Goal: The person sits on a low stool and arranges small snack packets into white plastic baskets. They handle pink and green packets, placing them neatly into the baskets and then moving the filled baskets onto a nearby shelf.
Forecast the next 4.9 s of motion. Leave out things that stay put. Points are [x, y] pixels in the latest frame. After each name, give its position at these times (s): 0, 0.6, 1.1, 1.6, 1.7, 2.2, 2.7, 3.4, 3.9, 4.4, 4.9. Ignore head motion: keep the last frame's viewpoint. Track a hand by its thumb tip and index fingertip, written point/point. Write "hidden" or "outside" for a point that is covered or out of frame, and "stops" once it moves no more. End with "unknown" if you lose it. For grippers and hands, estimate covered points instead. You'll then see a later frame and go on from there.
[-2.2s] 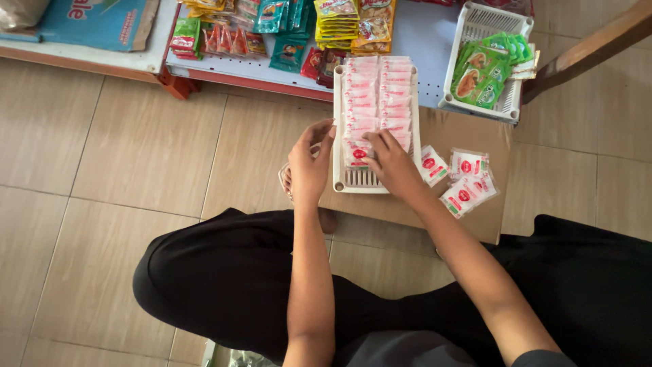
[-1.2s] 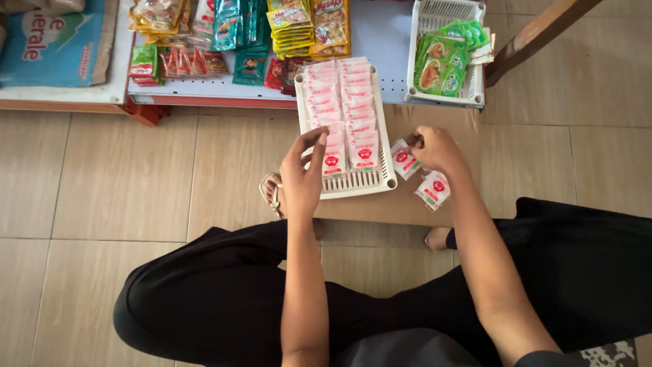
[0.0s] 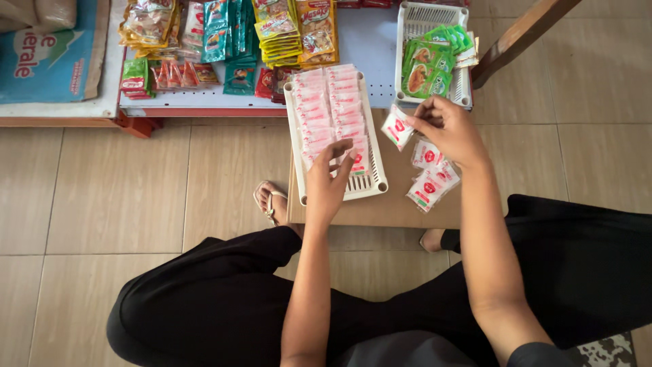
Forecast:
pink and white sachet: [398, 126] [362, 135] [371, 115] [353, 141] [351, 142] [360, 157] [366, 157] [358, 161] stops
left hand: [351, 152]/[348, 142] [354, 151]/[352, 143] [344, 147]/[340, 138] [351, 152]/[357, 151] [352, 154]/[353, 158] [357, 166]/[342, 162] [354, 164]/[349, 152] [315, 147]/[310, 138] [314, 150]/[309, 140] [332, 187]/[306, 134] [320, 181]/[298, 133]
right hand: [409, 122]/[417, 119] [384, 132]/[384, 118] [386, 126]/[391, 102] [371, 146]/[369, 123] [368, 150]/[366, 125] [365, 154]/[360, 141] [369, 146]/[367, 142] [360, 154]/[361, 144] [363, 161]/[362, 138] [364, 173]/[352, 141] [355, 178]/[356, 139]

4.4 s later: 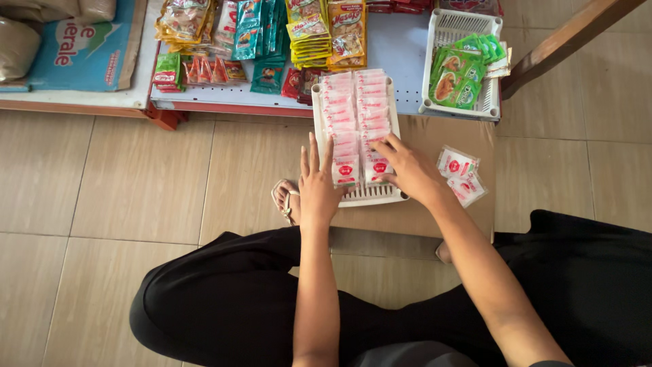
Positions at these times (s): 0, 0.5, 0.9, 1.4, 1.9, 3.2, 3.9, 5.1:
pink and white sachet: [463, 191] [463, 191] [463, 191] [463, 191] [462, 188] [361, 157] [374, 153] [382, 144]
pink and white sachet: [474, 187] [474, 187] [474, 187] [474, 187] [474, 180] [350, 155] [330, 155] [342, 155]
left hand: [351, 192]/[330, 138] [339, 185]/[322, 136] [354, 189]/[325, 132] [390, 174]/[380, 138] [394, 174]/[388, 152] [357, 165]/[348, 161] [338, 159]/[333, 144] [355, 170]/[348, 158]
right hand: [384, 180]/[375, 147] [374, 184]/[379, 145] [375, 181]/[378, 143] [450, 183]/[470, 149] [457, 189]/[464, 174] [375, 167]/[375, 153] [393, 159]/[393, 152] [395, 161]/[392, 153]

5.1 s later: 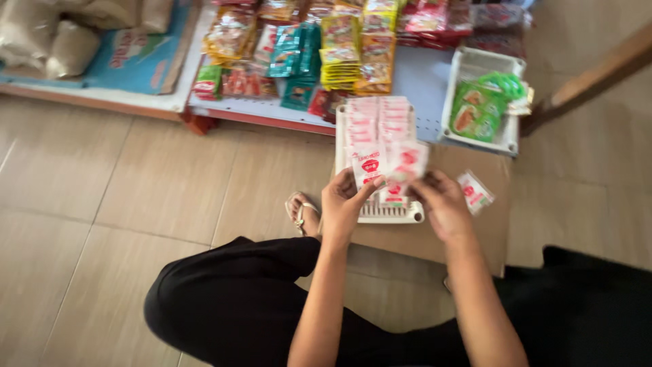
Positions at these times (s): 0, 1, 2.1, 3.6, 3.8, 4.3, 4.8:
pink and white sachet: [407, 160] [401, 172] [369, 192] hidden hidden hidden hidden
pink and white sachet: [369, 165] [370, 173] [340, 157] [370, 192] [372, 191] [369, 191] [366, 190]
left hand: [377, 183]/[371, 171] [381, 187]/[373, 176] [334, 164]/[340, 163] [349, 165]/[353, 158] [347, 167]/[351, 162] [343, 172]/[349, 167] [344, 175]/[348, 163]
right hand: [417, 179]/[414, 172] [405, 185]/[403, 173] [370, 194]/[384, 181] [363, 204]/[385, 184] [367, 202]/[388, 178] [362, 203]/[388, 169] [365, 203]/[385, 166]

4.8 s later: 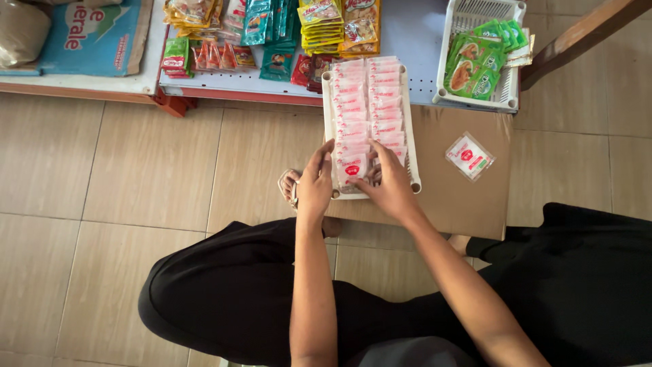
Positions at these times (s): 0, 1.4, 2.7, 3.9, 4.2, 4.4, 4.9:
pink and white sachet: [469, 156] hidden [391, 141] [393, 141] [401, 149] [403, 147] [387, 168]
left hand: [327, 156]/[331, 142] [347, 147]/[349, 130] [392, 160]/[378, 143] [396, 156]/[393, 149] [397, 161]/[384, 145] [378, 156]/[373, 137] [353, 147]/[353, 136]
right hand: [353, 182]/[370, 141] [438, 138]/[450, 115] [409, 163]/[407, 153] [410, 156]/[419, 128] [414, 153]/[411, 138] [415, 154]/[414, 145] [398, 172]/[402, 170]

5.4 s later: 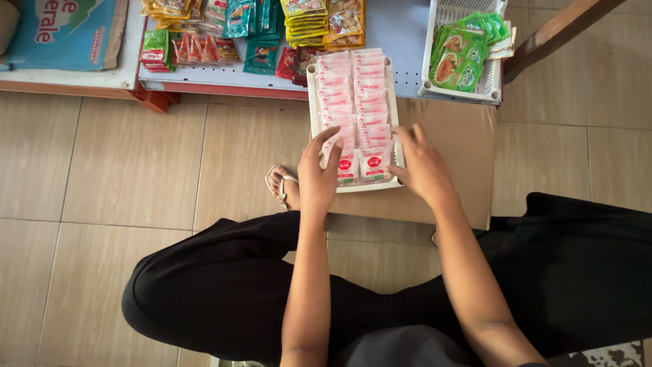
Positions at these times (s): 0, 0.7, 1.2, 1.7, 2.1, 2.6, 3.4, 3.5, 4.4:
left hand: [341, 145]/[336, 127] [343, 179]/[326, 128] [347, 184]/[323, 129] [347, 185]/[325, 132] [345, 184]/[325, 131] [350, 179]/[321, 130] [311, 153]/[307, 146] [311, 153]/[308, 148] [317, 150]/[316, 147]
right hand: [389, 172]/[393, 137] [372, 180]/[371, 143] [372, 178]/[374, 139] [371, 181]/[376, 140] [367, 182]/[372, 140] [370, 171]/[379, 134] [401, 151]/[401, 146] [398, 154]/[400, 150] [403, 152]/[409, 157]

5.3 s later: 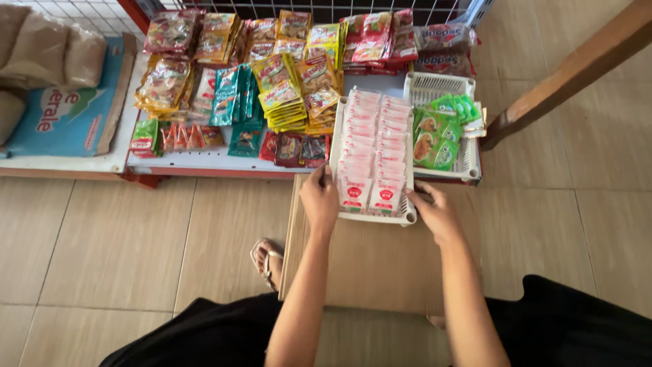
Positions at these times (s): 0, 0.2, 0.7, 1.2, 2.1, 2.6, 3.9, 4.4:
white plastic basket of pink packets: [373, 156] [381, 142] [409, 158] [419, 159] [395, 164] [367, 171] [370, 168] [364, 154]
left hand: [326, 168]/[325, 163] [335, 152]/[334, 147] [362, 166]/[361, 160] [368, 171]/[365, 165] [340, 188]/[335, 179] [320, 191]/[317, 184] [328, 178]/[326, 175] [332, 193]/[318, 181]
right hand: [408, 192]/[411, 184] [416, 180]/[417, 172] [438, 200]/[442, 185] [450, 204]/[459, 188] [440, 208]/[444, 191] [406, 210]/[409, 197] [404, 198]/[409, 188] [397, 184]/[403, 178]

